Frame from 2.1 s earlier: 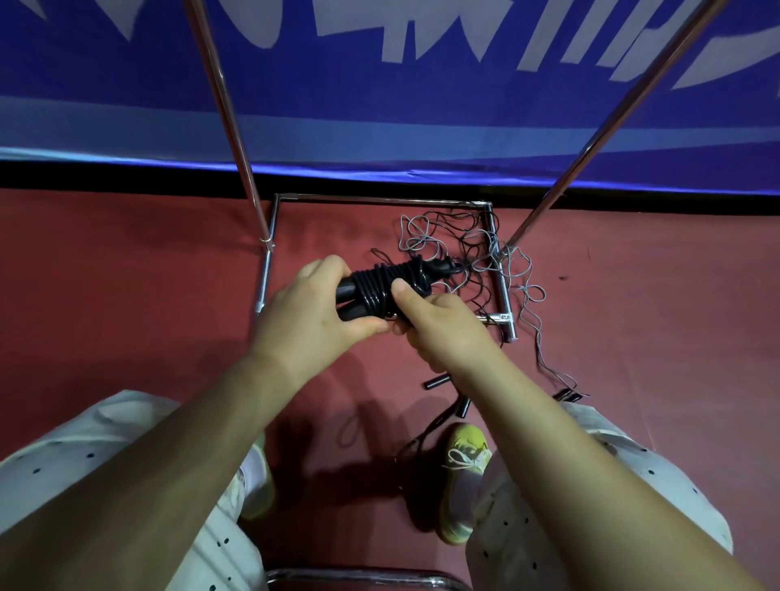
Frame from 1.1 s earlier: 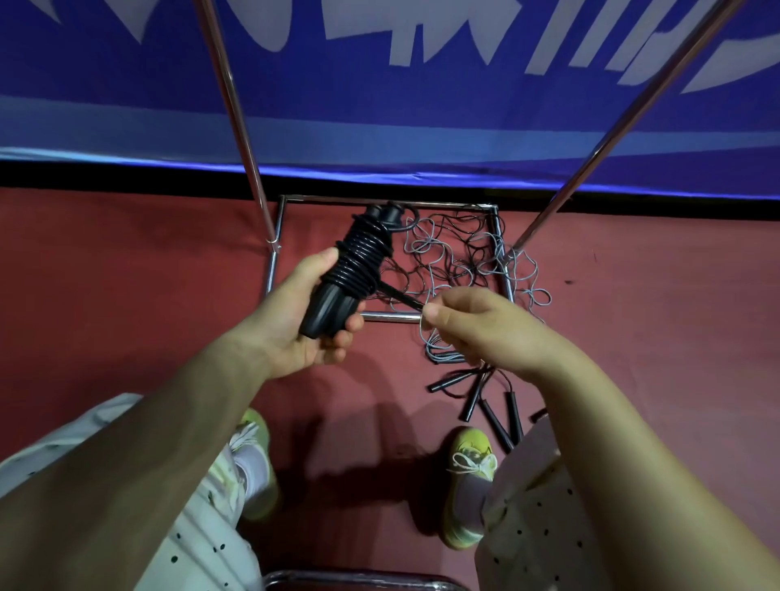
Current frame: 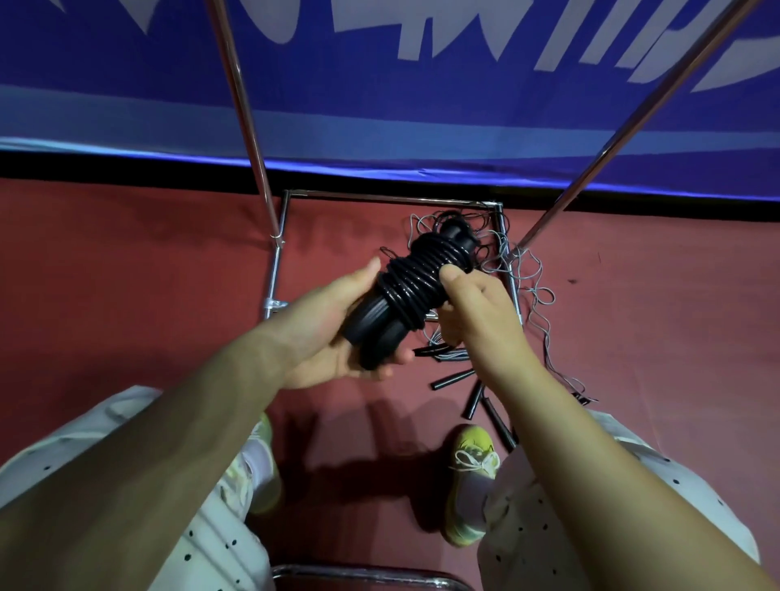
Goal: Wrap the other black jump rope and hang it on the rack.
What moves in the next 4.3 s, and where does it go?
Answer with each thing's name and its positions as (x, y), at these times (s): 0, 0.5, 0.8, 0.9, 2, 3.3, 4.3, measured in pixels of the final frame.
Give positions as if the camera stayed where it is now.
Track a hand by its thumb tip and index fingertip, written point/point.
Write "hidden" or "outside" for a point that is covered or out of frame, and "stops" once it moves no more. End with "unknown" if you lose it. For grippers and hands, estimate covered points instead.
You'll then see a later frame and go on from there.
black jump rope: (409, 288) (389, 284) (360, 258) (363, 259) (392, 315) (382, 318) (367, 313)
left hand: (382, 262)/(419, 308) (378, 277)/(397, 309) (339, 243)/(384, 285) (343, 245)/(388, 289) (416, 346)/(401, 297) (386, 315)/(404, 289) (392, 296)/(377, 271)
right hand: (441, 268)/(458, 318) (423, 285)/(437, 311) (434, 305)/(452, 320) (442, 295)/(456, 316) (409, 294)/(417, 351) (436, 298)/(403, 329) (459, 290)/(440, 266)

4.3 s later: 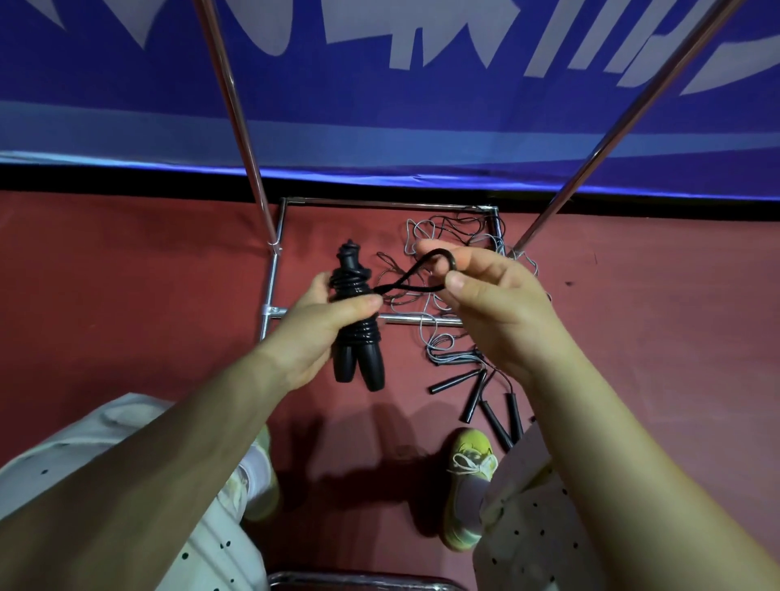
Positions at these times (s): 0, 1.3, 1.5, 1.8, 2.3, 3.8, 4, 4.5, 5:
black jump rope: (355, 317) (378, 333) (373, 334) (372, 328) (379, 336) (391, 344) (387, 346) (379, 358) (409, 361)
left hand: (380, 300)/(366, 275) (377, 309)/(401, 307) (377, 305)/(400, 308) (378, 291)/(393, 278) (380, 303)/(391, 261) (400, 314)/(408, 268) (390, 322)/(421, 276) (390, 337)/(418, 302) (427, 349)/(445, 317)
right hand: (441, 293)/(426, 270) (421, 275)/(430, 270) (429, 270)/(432, 271) (440, 266)/(440, 274) (420, 279)/(413, 288) (425, 278)/(423, 296) (426, 280)/(415, 293) (407, 285)/(411, 299) (444, 236)/(430, 251)

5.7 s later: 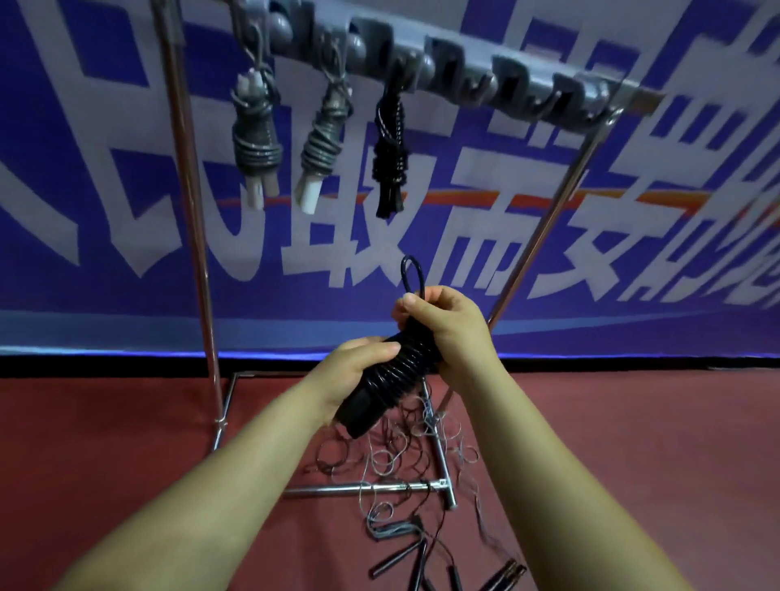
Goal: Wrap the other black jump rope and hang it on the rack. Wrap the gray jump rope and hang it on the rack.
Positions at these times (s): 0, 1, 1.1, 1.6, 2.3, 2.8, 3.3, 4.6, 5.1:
black jump rope: (392, 374) (438, 229) (437, 231) (442, 223) stops
gray jump rope with black handles: (408, 557) (408, 557) (408, 557) (408, 557) (408, 557) (408, 557) (392, 529) (309, 557) outside
left hand: (406, 360)/(408, 356) (448, 184)/(470, 233) (444, 191)/(466, 236) (385, 301)/(400, 306) (350, 547)/(358, 559) (356, 532)/(365, 544) (382, 513)/(382, 523) (355, 538)/(356, 531) (344, 524)/(343, 544)
right hand: (400, 300)/(411, 308) (462, 128)/(470, 138) (458, 127)/(465, 145) (428, 293)/(447, 285) (402, 550)/(405, 555) (406, 526)/(422, 522) (403, 534)/(405, 549) (365, 431)/(362, 439) (343, 476)/(343, 518)

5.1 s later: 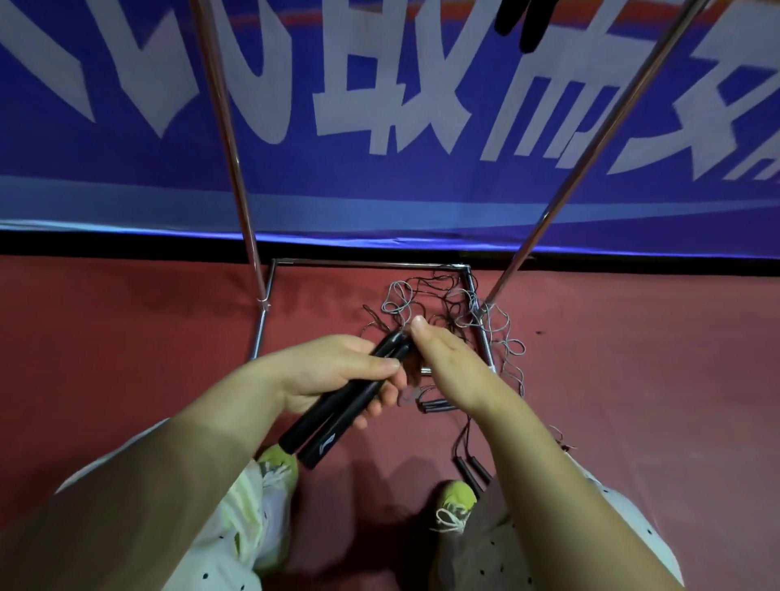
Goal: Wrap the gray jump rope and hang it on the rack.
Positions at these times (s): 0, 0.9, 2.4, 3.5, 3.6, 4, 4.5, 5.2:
gray jump rope with black handles: (351, 397) (327, 296) (348, 322) (367, 355) (379, 369) (382, 332) (365, 327) (375, 316)
left hand: (403, 368)/(402, 387) (358, 264)/(374, 260) (380, 299)/(395, 295) (395, 358)/(377, 373) (408, 377)/(389, 390) (409, 309)/(404, 340) (393, 293)/(404, 323) (385, 328)/(364, 321)
right hand: (401, 316)/(399, 367) (366, 311)/(363, 307) (389, 284)/(412, 303) (410, 322)/(415, 327) (413, 325)/(419, 326) (413, 298)/(417, 311) (406, 284)/(418, 317) (387, 289)/(389, 341)

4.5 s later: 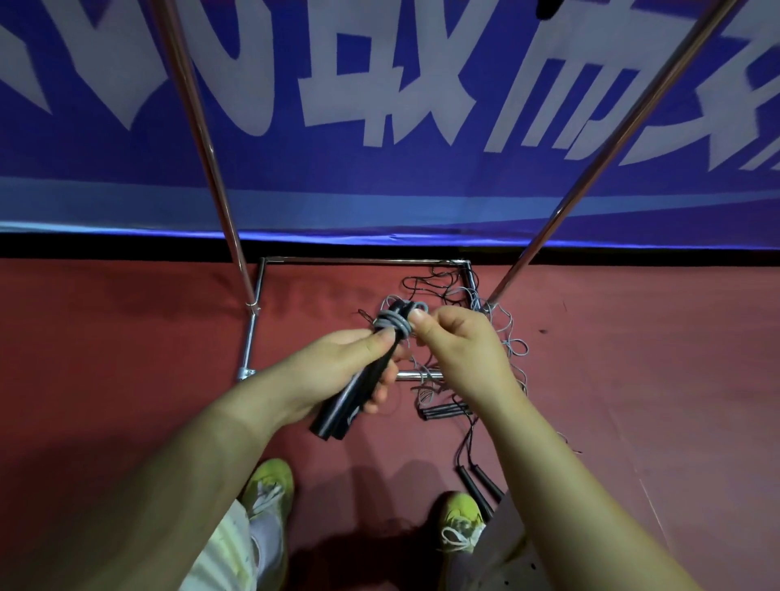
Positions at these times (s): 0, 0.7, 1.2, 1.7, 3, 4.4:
gray jump rope with black handles: (364, 370) (376, 352) (387, 352) (385, 338) (443, 393) (450, 420)
left hand: (396, 330)/(408, 358) (386, 361)/(362, 352) (385, 318)/(413, 379) (383, 308)/(396, 361) (450, 428)/(447, 379) (449, 369)/(483, 449)
right hand: (410, 312)/(424, 349) (388, 319)/(392, 378) (418, 307)/(426, 342) (422, 346)/(425, 355) (456, 356)/(460, 417) (466, 383)/(465, 409)

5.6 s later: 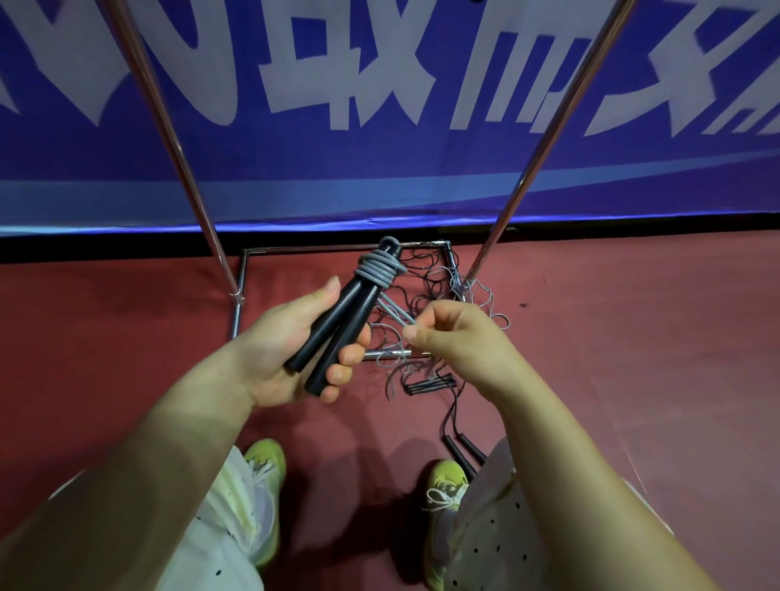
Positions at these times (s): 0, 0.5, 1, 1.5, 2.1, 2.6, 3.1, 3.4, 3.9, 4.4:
gray jump rope with black handles: (351, 313) (379, 301) (375, 338) (368, 334) (327, 315) (349, 312) (381, 339) (390, 348) (383, 328) (389, 332)
left hand: (342, 275)/(368, 340) (368, 302)/(374, 309) (390, 370)/(380, 325) (379, 315)/(414, 359) (319, 303)/(360, 331) (345, 310)/(354, 327) (397, 378)/(380, 330) (409, 365)/(405, 345) (377, 312)/(393, 327) (391, 355)/(399, 329)
right hand: (400, 330)/(415, 341) (399, 308)/(391, 342) (385, 310)/(420, 350) (397, 302)/(395, 335) (402, 308)/(396, 352) (398, 302)/(383, 350) (393, 310)/(403, 360) (387, 306)/(395, 349) (404, 294)/(422, 343) (389, 313)/(389, 356)

